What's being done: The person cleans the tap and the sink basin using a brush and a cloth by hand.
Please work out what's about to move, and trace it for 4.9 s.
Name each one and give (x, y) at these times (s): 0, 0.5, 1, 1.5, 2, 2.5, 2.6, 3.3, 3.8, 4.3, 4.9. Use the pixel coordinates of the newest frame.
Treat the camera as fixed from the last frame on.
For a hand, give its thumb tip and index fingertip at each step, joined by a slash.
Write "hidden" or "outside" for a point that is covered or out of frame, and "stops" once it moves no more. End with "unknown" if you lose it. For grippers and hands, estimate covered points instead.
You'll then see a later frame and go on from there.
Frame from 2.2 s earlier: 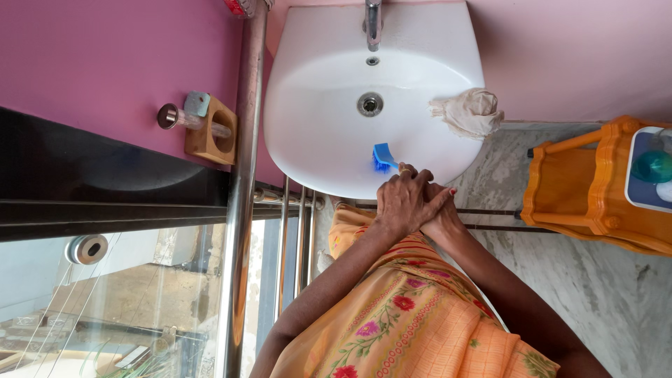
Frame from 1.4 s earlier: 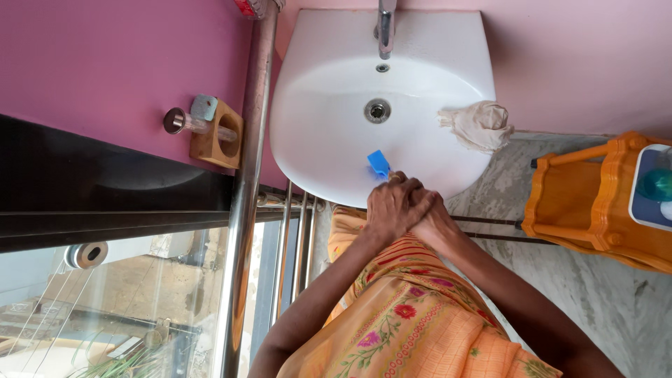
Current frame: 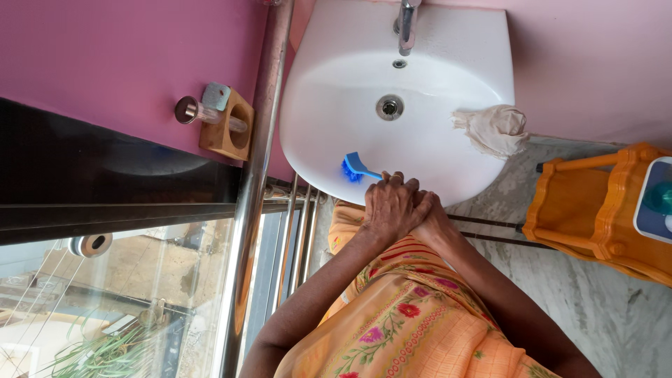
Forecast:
blue scrub brush: (358, 167) (383, 176) (405, 177) (390, 168) (410, 161) (416, 152) (415, 152) (427, 156) (431, 146) (439, 134) (447, 137)
left hand: (433, 198)/(412, 197) (457, 211)/(436, 204) (478, 215)/(460, 204) (459, 199)/(442, 194) (465, 188)/(455, 183) (451, 177)/(450, 175) (448, 175)/(447, 172) (453, 186)/(449, 187) (455, 169)/(453, 173) (468, 163)/(466, 165) (476, 166)/(472, 169)
right hand: (394, 209)/(401, 203) (415, 216)/(424, 210) (438, 219)/(441, 204) (423, 206)/(427, 198) (437, 196)/(440, 194) (433, 185)/(435, 181) (430, 190)/(432, 183) (418, 199)/(419, 189) (452, 173)/(436, 170) (457, 164)/(443, 161) (468, 166)/(456, 162)

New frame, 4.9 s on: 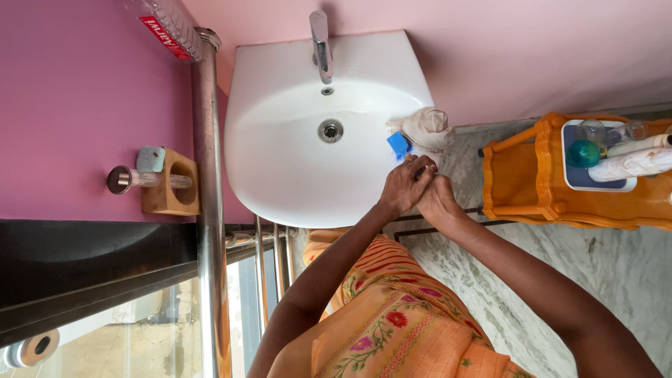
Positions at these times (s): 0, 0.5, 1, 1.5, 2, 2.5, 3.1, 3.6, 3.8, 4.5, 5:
blue scrub brush: (400, 146) (412, 159) (400, 177) (391, 188) (424, 185) (404, 185) (386, 186) (391, 194) (387, 192) (376, 184) (383, 193)
left hand: (433, 168)/(431, 170) (449, 188)/(445, 189) (440, 216)/(434, 213) (453, 228)/(440, 223) (497, 231)/(482, 216) (470, 231)/(451, 221) (452, 234)/(431, 219) (444, 249)/(429, 230) (438, 249)/(423, 234) (432, 220)/(420, 218) (434, 238)/(424, 228)
right hand: (426, 168)/(415, 166) (448, 186)/(427, 180) (416, 229)/(411, 219) (418, 239)/(420, 223) (456, 237)/(457, 220) (428, 238)/(430, 213) (410, 239)/(413, 226) (409, 251)/(414, 235) (397, 247)/(407, 223) (402, 226)/(403, 202) (416, 241)/(418, 227)

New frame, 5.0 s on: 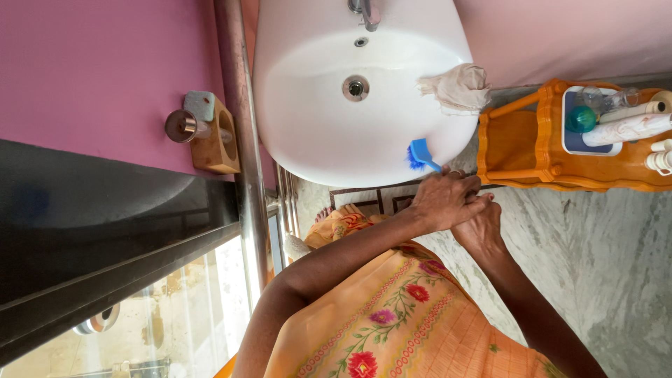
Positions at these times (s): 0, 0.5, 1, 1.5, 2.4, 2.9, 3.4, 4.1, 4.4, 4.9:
blue scrub brush: (422, 155) (391, 155) (364, 141) (417, 137) (406, 137) (382, 136) (395, 123) (356, 116) (399, 139) (352, 128)
left hand: (485, 199)/(469, 189) (453, 191)/(435, 191) (428, 158)/(415, 162) (480, 156)/(471, 158) (474, 160)/(458, 158) (432, 140)/(419, 134) (367, 122)/(367, 118) (329, 106)/(337, 107) stops
right hand: (447, 203)/(447, 190) (418, 198)/(419, 184) (394, 177)/(394, 165) (451, 166)/(451, 160) (440, 170)/(440, 158) (419, 164)/(425, 155) (416, 132)/(411, 122) (384, 125)/(377, 113) (445, 150)/(424, 132) (386, 137)/(377, 123)

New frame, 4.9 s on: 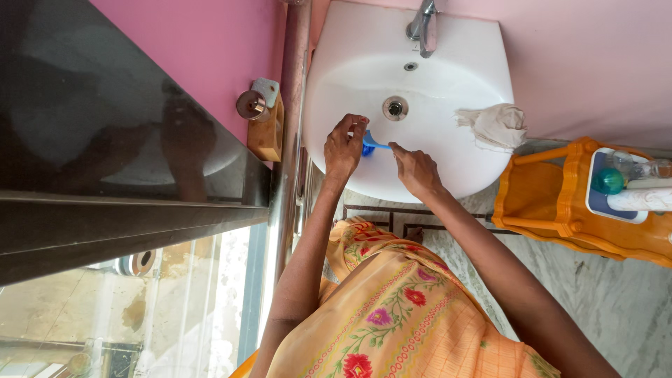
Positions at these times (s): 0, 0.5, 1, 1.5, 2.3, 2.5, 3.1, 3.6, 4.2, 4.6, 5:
blue scrub brush: (372, 144) (387, 155) (401, 166) (406, 167) (419, 160) (371, 161) (424, 159) (393, 154) (365, 160) (415, 151) (392, 160)
left hand: (360, 122)/(364, 124) (363, 124)/(367, 125) (405, 146)/(403, 146) (476, 235)/(477, 208) (477, 222)/(480, 197) (446, 209)/(438, 195) (486, 220)/(481, 203) (463, 205)/(457, 190) (447, 197)/(436, 187) (475, 208)/(471, 192) (466, 215)/(459, 197)
right hand: (402, 157)/(396, 144) (427, 176)/(411, 157) (425, 187)/(422, 170) (426, 200)/(429, 177) (434, 180)/(435, 163) (402, 185)/(401, 167) (442, 185)/(442, 167) (422, 179)/(420, 160) (408, 179)/(405, 159) (427, 178)/(427, 158) (417, 188)/(416, 167)

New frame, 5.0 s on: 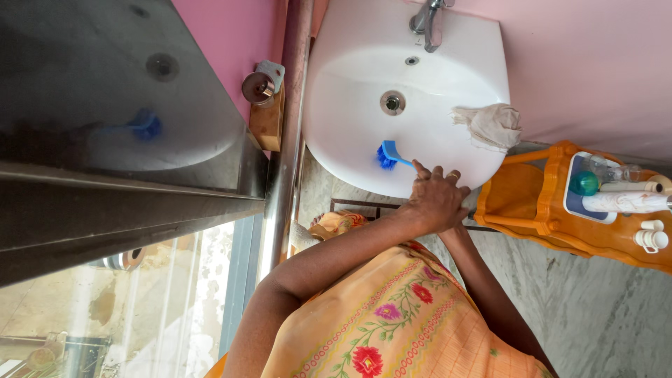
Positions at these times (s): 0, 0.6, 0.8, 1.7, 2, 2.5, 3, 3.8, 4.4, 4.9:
blue scrub brush: (393, 155) (353, 163) (398, 164) (412, 158) (402, 153) (391, 148) (400, 147) (416, 156) (395, 156) (435, 139)
left hand: (465, 215)/(458, 197) (445, 206)/(431, 198) (467, 226)/(469, 205) (463, 212)/(461, 176) (448, 197)/(439, 164) (438, 182)/(422, 170) (439, 185)/(427, 172) (463, 197)/(453, 188) (450, 185)/(436, 178) (473, 172)/(442, 142)
right hand: (415, 185)/(415, 164) (398, 189)/(392, 170) (428, 186)/(413, 172) (423, 192)/(424, 181) (401, 192)/(405, 183) (392, 186)/(401, 174) (396, 188)/(405, 185) (422, 192)/(429, 174) (410, 188)/(409, 179) (439, 172)/(444, 147)

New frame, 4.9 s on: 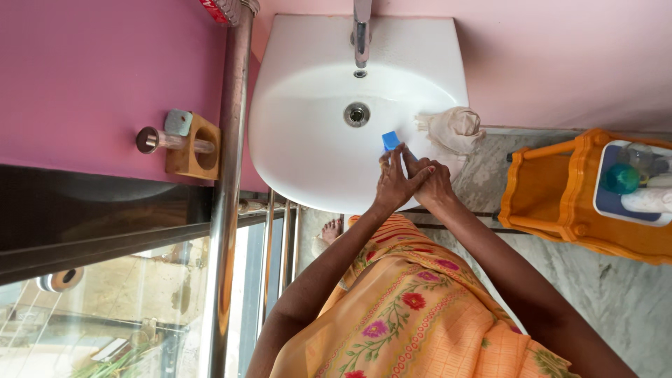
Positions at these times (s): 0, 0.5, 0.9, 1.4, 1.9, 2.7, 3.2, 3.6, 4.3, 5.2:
blue scrub brush: (392, 142) (378, 151) (355, 148) (350, 146) (343, 146) (336, 125) (326, 126) (324, 127) (359, 141) (370, 148)
left hand: (431, 172)/(400, 144) (415, 166)/(400, 161) (382, 162)/(371, 157) (373, 165)/(370, 162) (363, 170)/(363, 167) (360, 148)/(353, 146) (361, 152)/(341, 142) (359, 155)/(331, 140) (378, 168)/(359, 151) (388, 181)/(378, 164)
right hand: (404, 175)/(406, 148) (396, 177)/(395, 146) (374, 180)/(365, 149) (358, 188)/(361, 149) (347, 196)/(353, 150) (339, 178)/(340, 133) (332, 164)/(339, 132) (329, 167)/(333, 136) (356, 175)/(359, 149) (370, 181)/(376, 154)

